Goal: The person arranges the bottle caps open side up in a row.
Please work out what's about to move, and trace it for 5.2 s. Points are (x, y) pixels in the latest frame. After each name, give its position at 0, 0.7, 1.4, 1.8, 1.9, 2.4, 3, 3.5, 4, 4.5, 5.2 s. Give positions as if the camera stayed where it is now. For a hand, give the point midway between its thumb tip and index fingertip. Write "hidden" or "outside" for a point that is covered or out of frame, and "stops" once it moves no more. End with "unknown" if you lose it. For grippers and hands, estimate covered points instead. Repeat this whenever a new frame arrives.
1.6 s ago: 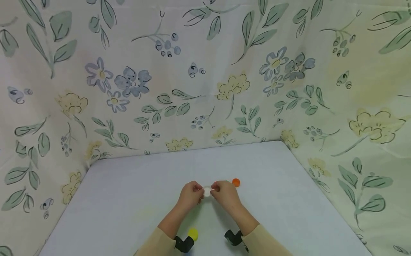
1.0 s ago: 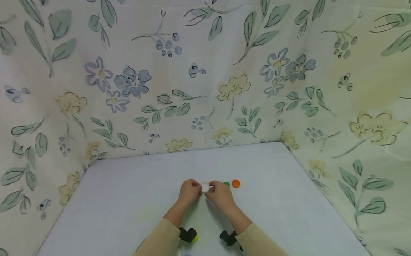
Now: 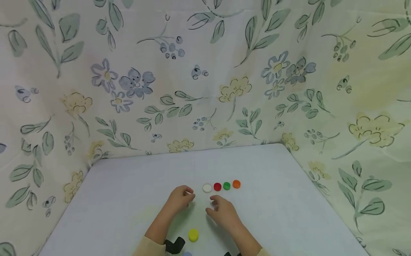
yellow bottle cap: (193, 235) (193, 235) (193, 234) (194, 231) (195, 230) (195, 219) (196, 207) (195, 197) (194, 192) stops
left hand: (193, 196) (190, 233) (192, 240) (192, 236) (192, 235) (193, 222) (193, 209) (191, 199) (189, 196) (191, 194) (188, 198)
right hand: (207, 206) (200, 233) unknown

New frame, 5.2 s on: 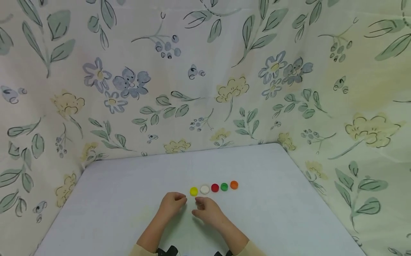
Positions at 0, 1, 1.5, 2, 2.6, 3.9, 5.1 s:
light blue bottle cap: hidden outside outside outside (183, 239) (185, 205) (183, 190)
left hand: (185, 200) (178, 251) outside outside (182, 241) (181, 206) (178, 194)
right hand: (193, 207) outside outside outside (184, 241) (187, 205) (184, 194)

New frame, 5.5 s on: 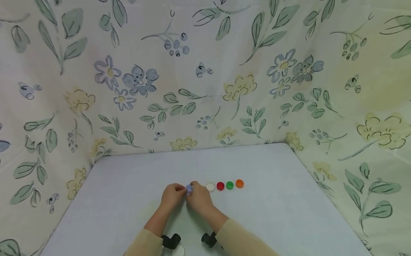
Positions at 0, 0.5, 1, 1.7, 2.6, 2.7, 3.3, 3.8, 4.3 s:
white bottle cap: (179, 251) (179, 251) (179, 251) (177, 252) (177, 235) (177, 233) (176, 224) (178, 208) (176, 196)
left hand: (184, 191) (178, 211) (171, 246) outside (175, 239) (175, 237) (172, 226) (173, 211) (171, 199)
right hand: (189, 192) (181, 219) (179, 249) outside (177, 240) (177, 238) (180, 224) (182, 211) (180, 196)

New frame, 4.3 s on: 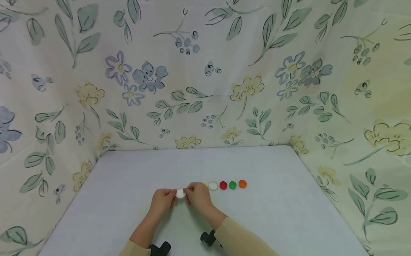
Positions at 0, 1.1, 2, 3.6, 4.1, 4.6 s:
left hand: (175, 196) (175, 188) (170, 215) unknown
right hand: (184, 193) (183, 188) (176, 217) outside outside outside

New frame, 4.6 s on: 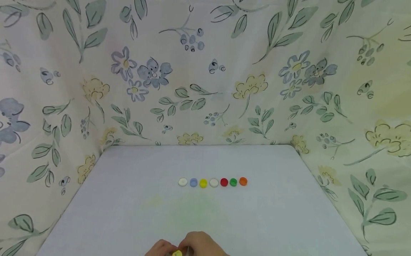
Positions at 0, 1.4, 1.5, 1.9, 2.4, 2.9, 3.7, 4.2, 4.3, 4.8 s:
small yellow bottle cap: (177, 253) (177, 207) (175, 201) (173, 187) (173, 179) (172, 177) (173, 177) (174, 180) stops
left hand: outside (174, 208) (173, 203) (171, 189) (170, 179) (170, 178) (169, 180) (168, 181) (166, 181) (171, 190)
right hand: outside (177, 207) (175, 202) (175, 186) (175, 178) (175, 177) (174, 179) (175, 181) (175, 183) (179, 198)

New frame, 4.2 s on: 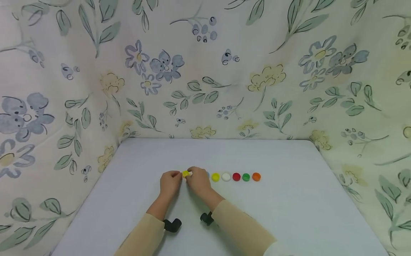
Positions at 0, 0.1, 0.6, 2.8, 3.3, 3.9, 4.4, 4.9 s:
green bottle cap: hidden hidden hidden hidden hidden (215, 246) (212, 230) (202, 214)
left hand: (180, 175) (178, 175) (183, 184) outside unknown
right hand: (187, 174) (187, 177) (190, 191) outside outside (213, 251) (212, 232) (201, 213)

